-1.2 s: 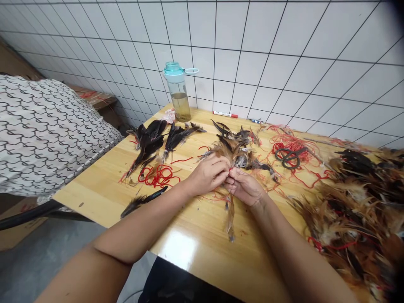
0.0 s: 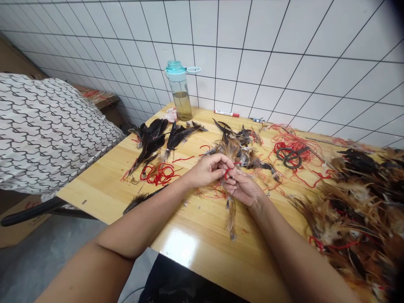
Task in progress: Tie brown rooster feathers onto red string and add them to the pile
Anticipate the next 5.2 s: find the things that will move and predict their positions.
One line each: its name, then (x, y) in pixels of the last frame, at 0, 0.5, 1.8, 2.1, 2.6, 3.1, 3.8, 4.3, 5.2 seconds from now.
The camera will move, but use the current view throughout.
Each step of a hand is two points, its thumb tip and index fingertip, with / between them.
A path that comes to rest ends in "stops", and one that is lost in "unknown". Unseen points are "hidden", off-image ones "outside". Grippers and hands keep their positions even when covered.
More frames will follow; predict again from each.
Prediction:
left hand: (230, 172)/(232, 168) (231, 173)/(231, 169) (227, 169)/(230, 167) (225, 166)/(230, 164) (225, 166)/(229, 166) (222, 164)/(225, 165) (226, 170)/(229, 172) stops

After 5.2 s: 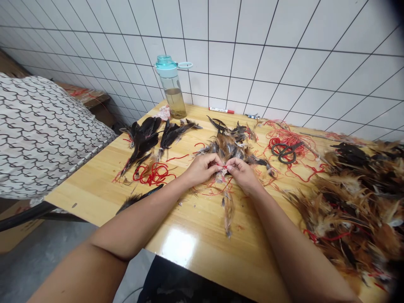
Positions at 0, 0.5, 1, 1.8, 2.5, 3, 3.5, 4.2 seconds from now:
left hand: (222, 167)/(221, 168) (221, 167)/(221, 168) (220, 167)/(219, 168) (214, 167)/(214, 168) (219, 165)/(216, 165) stops
right hand: (225, 166)/(227, 167) (225, 168)/(225, 168) (227, 166)/(228, 167) (230, 167)/(231, 170) (226, 170)/(225, 178) (225, 174)/(225, 178) (229, 176)/(225, 178) (229, 177)/(224, 178)

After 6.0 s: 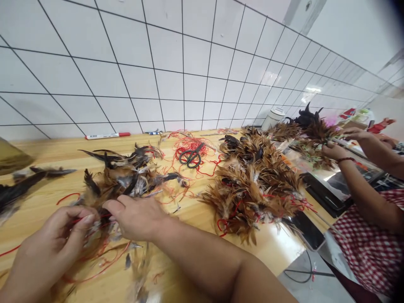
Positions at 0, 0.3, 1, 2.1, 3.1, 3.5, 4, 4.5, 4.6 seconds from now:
small brown feather bunch: (98, 202) (97, 203) (100, 200) (100, 204) (106, 204) (105, 203) (64, 207) outside outside
left hand: (92, 228)/(92, 217) (90, 225)/(89, 218) (86, 209)/(82, 215) (102, 215)/(102, 212) (114, 223)/(113, 222) (113, 224)/(111, 226) (55, 219)/(61, 213) outside outside
right hand: (112, 223)/(105, 211) (112, 222)/(108, 214) (121, 211)/(126, 214) (117, 203)/(120, 208) (112, 204)/(116, 209) (109, 204)/(117, 205) (111, 201)/(119, 199) (128, 194)/(126, 190) (129, 194)/(130, 186)

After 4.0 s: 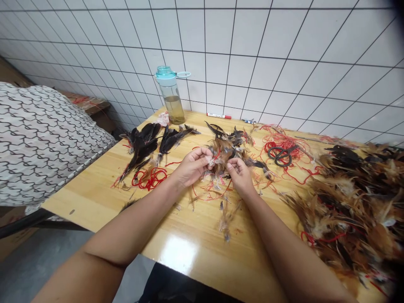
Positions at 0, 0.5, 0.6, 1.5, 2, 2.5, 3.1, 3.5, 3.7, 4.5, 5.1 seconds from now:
small brown feather bunch: (215, 155) (193, 136) (193, 136) (182, 134) (286, 167) hidden hidden hidden hidden hidden hidden
left hand: (214, 159)/(209, 157) (196, 145)/(189, 141) (196, 145)/(189, 141) (184, 143)/(183, 140) (278, 183)/(277, 179) (256, 169)/(264, 168) (226, 166)/(224, 165) (218, 164)/(219, 164) (218, 160)/(218, 160) (230, 167)/(224, 170) unknown
right hand: (227, 163)/(228, 165) (233, 164)/(232, 160) (234, 164)/(234, 159) (228, 171)/(233, 153) unknown

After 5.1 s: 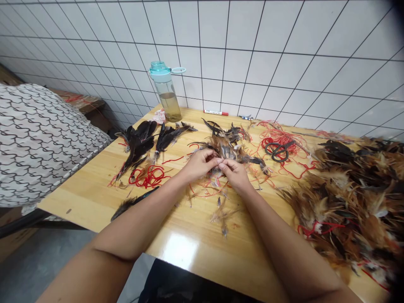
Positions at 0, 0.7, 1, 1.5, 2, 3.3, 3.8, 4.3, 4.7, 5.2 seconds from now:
right hand: (219, 163)/(219, 168) (232, 155)/(229, 162) (232, 156)/(229, 163) (232, 156)/(229, 163) (230, 158)/(227, 164) (226, 158)/(227, 164) (223, 162)/(223, 168) (222, 161)/(221, 167) (221, 164)/(219, 170) (223, 161)/(221, 162)

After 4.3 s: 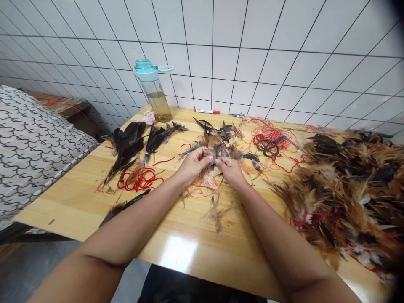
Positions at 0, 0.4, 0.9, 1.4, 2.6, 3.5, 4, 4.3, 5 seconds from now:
small brown feather tuft: (211, 152) (210, 153) (212, 151) (211, 153) (205, 151) (219, 171) (217, 197) (209, 211) (231, 162)
thin red string: hidden hidden hidden hidden (226, 175) (222, 187) (231, 184) (225, 191) (232, 179)
left hand: (216, 157)/(212, 158) (217, 160)/(213, 160) (214, 156)/(209, 160) (218, 163)/(215, 161) (208, 150)/(204, 153) (230, 177)/(226, 181) (224, 197)/(222, 196) (211, 224)/(206, 216) (240, 170)/(229, 170)
right hand: (214, 160)/(214, 165) (213, 162)/(212, 168) (214, 159)/(213, 160) (212, 163)/(212, 167) (227, 155)/(229, 154) (227, 180)/(223, 182) (236, 174)/(232, 179) stops

